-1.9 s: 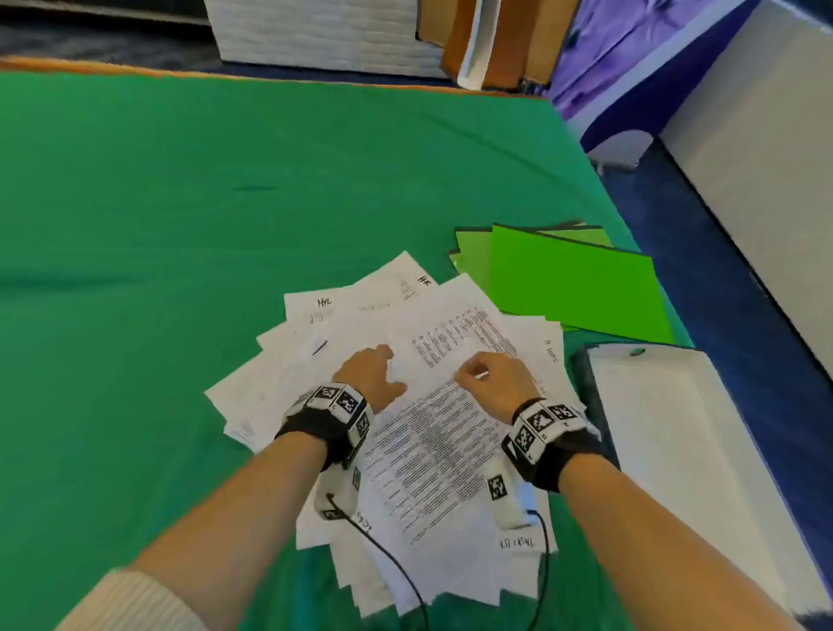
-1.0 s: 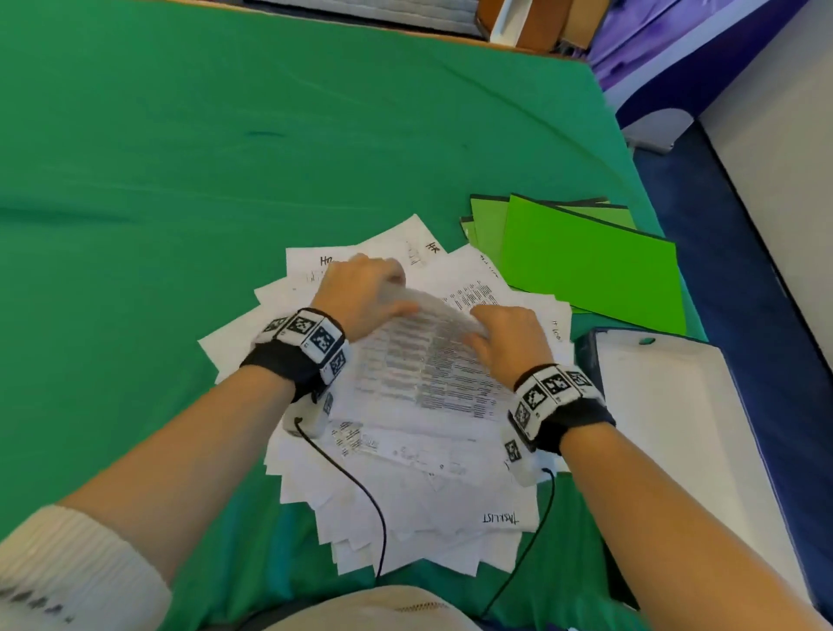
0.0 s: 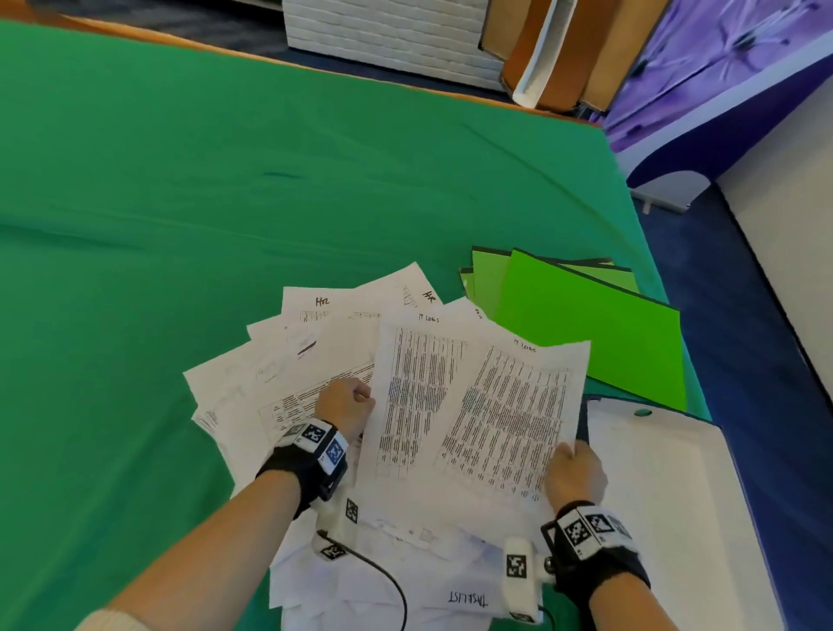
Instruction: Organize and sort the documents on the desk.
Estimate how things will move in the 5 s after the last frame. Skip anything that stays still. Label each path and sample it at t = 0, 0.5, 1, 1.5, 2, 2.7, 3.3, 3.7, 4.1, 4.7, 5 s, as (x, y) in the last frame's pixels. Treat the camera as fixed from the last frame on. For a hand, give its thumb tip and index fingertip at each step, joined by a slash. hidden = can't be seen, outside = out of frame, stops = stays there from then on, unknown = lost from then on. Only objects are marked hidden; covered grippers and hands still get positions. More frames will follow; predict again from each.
IT logs table sheet: (505, 423) (375, 389) (358, 399) (360, 412) (393, 360) hidden hidden hidden hidden hidden hidden
IT logs table sheet: (464, 395) (476, 404) (459, 413) (487, 313) (412, 468) (319, 422) (302, 412) hidden hidden hidden hidden
HR admin form: hidden hidden hidden (453, 483) (449, 454) (445, 423) (515, 354) (352, 438) (308, 392) (272, 436) (275, 440)
printed table sheet: hidden hidden hidden hidden hidden hidden (420, 483) (419, 487) (418, 491) (396, 482) (396, 486)
left hand: (371, 400)/(371, 397) (335, 380)/(327, 369) (316, 391)/(310, 384) (326, 395)/(318, 375) (337, 376)/(345, 381) (282, 398)/(285, 386) (268, 390)/(270, 375) (291, 365)/(297, 370) (266, 371)/(269, 350) (227, 421)/(223, 400) (233, 420)/(233, 400)
right hand: (571, 445)/(563, 454) (503, 424)/(536, 414) (501, 441)/(524, 432) (562, 358)/(558, 350) (488, 402)/(468, 393) (466, 439)/(487, 445) (617, 372)/(619, 373) (454, 413)/(451, 420) (458, 439)/(472, 436) (411, 412)/(437, 396) (411, 413)/(432, 396)

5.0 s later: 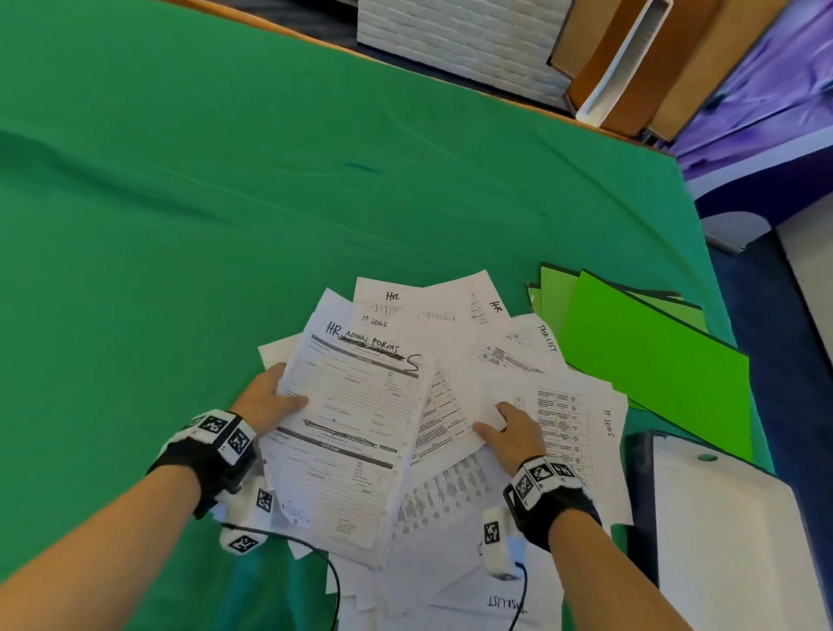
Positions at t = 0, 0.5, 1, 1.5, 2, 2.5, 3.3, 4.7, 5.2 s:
HR admin form: (345, 427) (309, 352) (316, 350) (412, 379) (378, 390) (357, 395) (377, 415) (386, 357) (426, 377)
printed table sheet: (449, 492) (506, 382) (499, 400) (526, 411) hidden hidden hidden hidden hidden
few task list sheets: hidden (423, 502) (423, 502) (423, 502) (461, 478) (506, 436) (588, 311) (474, 469) (445, 509)
left hand: (307, 401)/(307, 382) (262, 341)/(260, 314) (269, 337)/(271, 310) (367, 354)/(373, 340) (346, 363)/(322, 332) (321, 372)/(317, 348) (351, 374)/(347, 353) (366, 378)/(370, 381) (415, 448)/(403, 396)
right hand: (474, 421)/(493, 406) (580, 436)/(585, 426) (590, 439)/(589, 426) (558, 404)/(551, 393) (491, 469)/(523, 479) (594, 428)/(601, 428) (697, 380)/(677, 393) (584, 443)/(570, 435) (519, 397)/(523, 379)

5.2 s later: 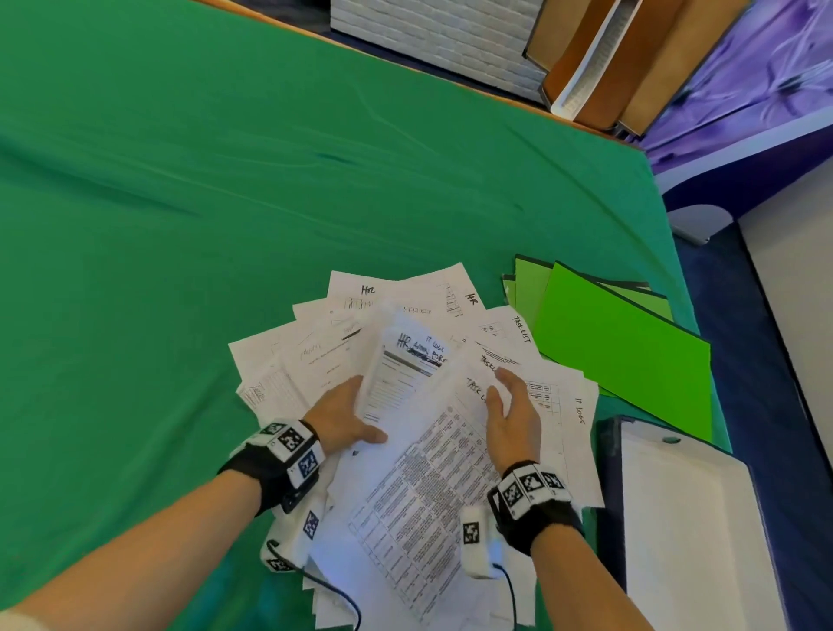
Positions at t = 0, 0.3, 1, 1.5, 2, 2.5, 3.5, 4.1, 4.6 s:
few task list sheets: (419, 501) (437, 504) (447, 406) (513, 267) (409, 310) (337, 389) hidden hidden hidden
task list table sheet: (436, 585) (436, 585) (436, 585) (436, 585) (411, 502) (504, 397) (404, 410) (402, 403) (400, 398)
fanned bunch of task list and IT logs sheets: hidden hidden hidden hidden (524, 417) (517, 425) (505, 439) (508, 432) (550, 406)
left hand: (391, 441)/(378, 390) (384, 446)/(376, 401) (409, 414)/(397, 362) (424, 309)/(401, 258) (371, 319)/(361, 306) (304, 380)/(296, 368) (369, 391)/(361, 390) (366, 395)/(358, 389) (367, 396)/(357, 384)
right hand: (493, 388)/(497, 371) (533, 453)/(538, 443) (488, 430)/(499, 427) (516, 337)/(526, 327) (479, 464)/(496, 476) (589, 423)/(589, 423) (543, 457)/(585, 453) (556, 438)/(572, 439) (668, 396)/(662, 407)

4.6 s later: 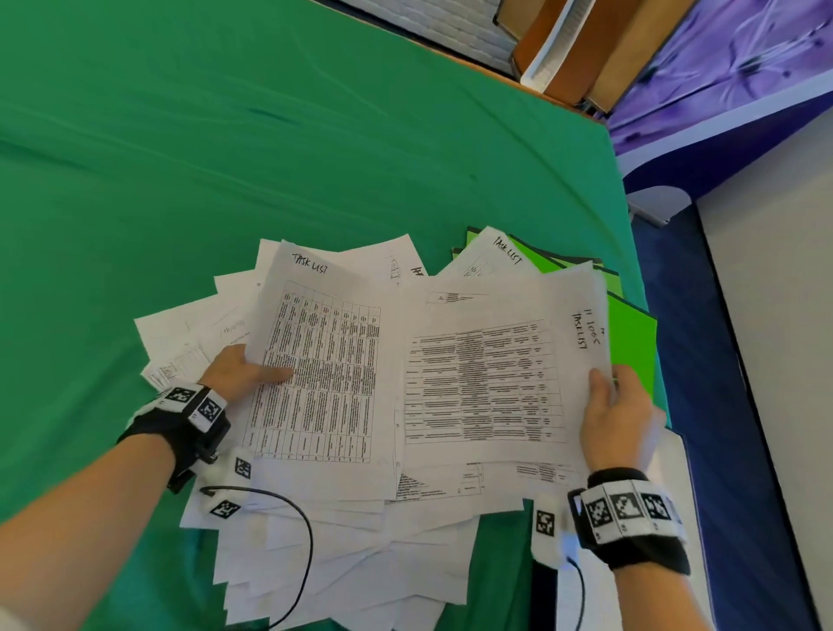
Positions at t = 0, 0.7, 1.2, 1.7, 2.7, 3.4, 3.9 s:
task list table sheet: (323, 377) hidden hidden (306, 327) (313, 356) stops
fanned bunch of task list and IT logs sheets: (488, 384) hidden hidden (406, 441) (404, 484) (419, 503) (400, 514)

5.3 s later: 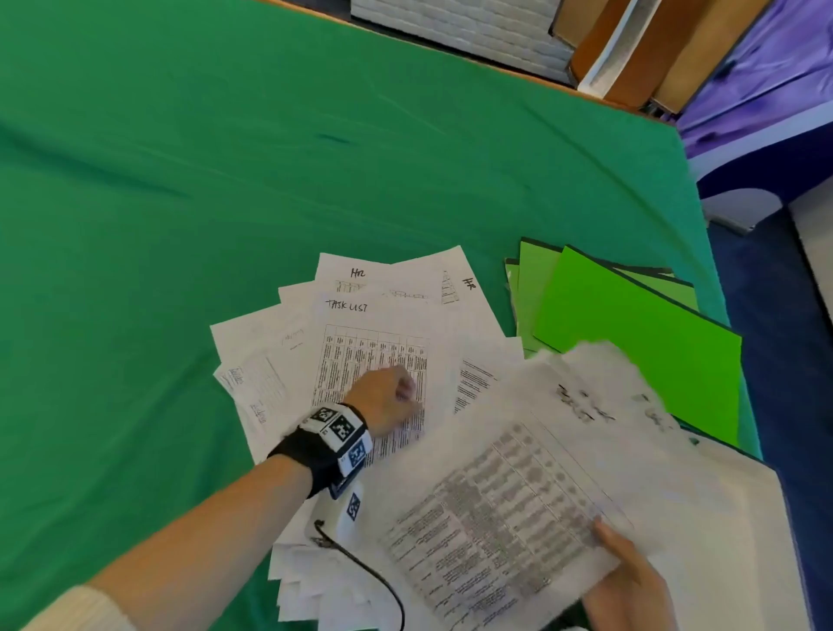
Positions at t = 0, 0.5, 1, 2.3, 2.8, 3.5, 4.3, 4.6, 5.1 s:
task list table sheet: (367, 364) (367, 364) (367, 364) (364, 392) (355, 359) hidden hidden hidden hidden
fanned bunch of task list and IT logs sheets: (495, 520) (488, 539) (482, 555) (472, 501) (421, 481) (414, 481) (462, 332) (481, 310) (379, 350)
IT logs table sheet: hidden hidden hidden hidden hidden hidden (455, 449) (455, 449) (500, 417)
left hand: (421, 405)/(413, 393) (467, 451)/(463, 448) (422, 411)/(412, 413) (364, 401)/(302, 368) (356, 390)/(312, 369) (385, 397)/(340, 355) (419, 359)/(405, 324) (422, 339)/(414, 319) (335, 360)/(336, 346)

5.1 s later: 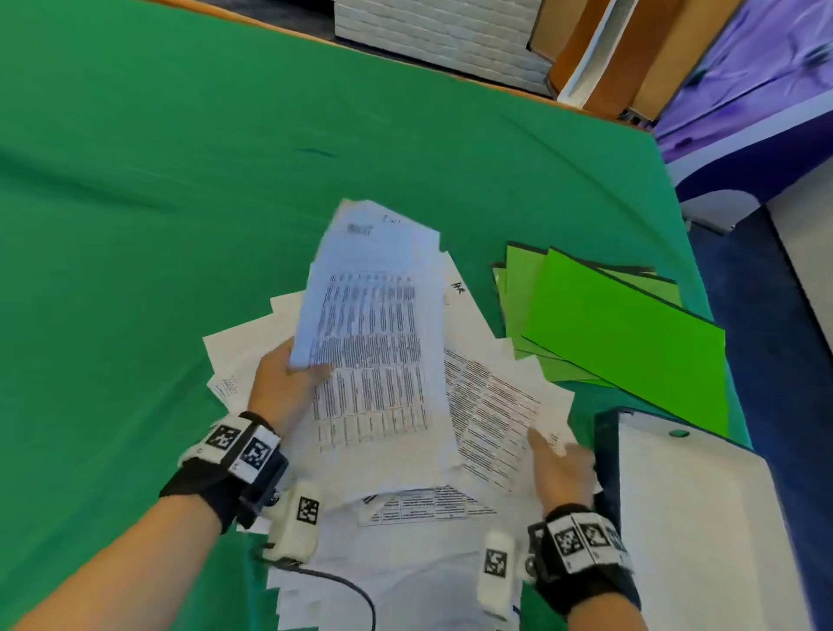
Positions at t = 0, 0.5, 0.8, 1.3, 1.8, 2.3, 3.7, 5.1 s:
fanned bunch of task list and IT logs sheets: (371, 354) (331, 397) (334, 413) (348, 349) hidden hidden hidden hidden
IT logs table sheet: (492, 416) (510, 409) (525, 411) (361, 476) (303, 386) (286, 397) hidden hidden
admin letter with black marks: hidden hidden hidden hidden (414, 438) (465, 353) (317, 428) (294, 412)
printed table sheet: hidden hidden hidden hidden hidden hidden (479, 415) (409, 358)
left hand: (328, 365)/(328, 352) (289, 399)/(286, 395) (303, 402)/(301, 383) (333, 400)/(324, 409) (242, 392)/(254, 360) (232, 398)/(238, 369) (259, 395)/(266, 380) (251, 384)/(268, 370)
right hand: (528, 424)/(561, 441) (616, 417)/(614, 426) (667, 417)/(651, 411) (443, 384)/(444, 388) (460, 433)/(462, 449) (513, 367)/(529, 360) (421, 426)/(482, 403) (466, 382)/(457, 369)

